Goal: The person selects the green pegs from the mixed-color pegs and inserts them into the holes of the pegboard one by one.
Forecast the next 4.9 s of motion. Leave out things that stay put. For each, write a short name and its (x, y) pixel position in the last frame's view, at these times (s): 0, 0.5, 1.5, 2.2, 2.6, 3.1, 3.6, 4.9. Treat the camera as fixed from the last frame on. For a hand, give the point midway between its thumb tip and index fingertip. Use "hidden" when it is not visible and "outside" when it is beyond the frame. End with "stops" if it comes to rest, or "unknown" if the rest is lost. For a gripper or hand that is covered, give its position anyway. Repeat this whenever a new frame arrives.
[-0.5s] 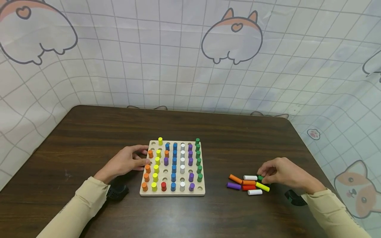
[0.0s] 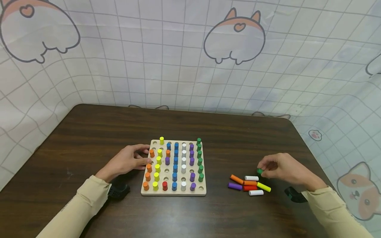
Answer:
green wooden peg: (261, 172) (250, 163) (224, 162) (213, 170) (210, 175) (207, 180) (203, 185) (202, 187)
right hand: (257, 170) (247, 164) (223, 162) (212, 168) (210, 172) (207, 176) (203, 180) unknown

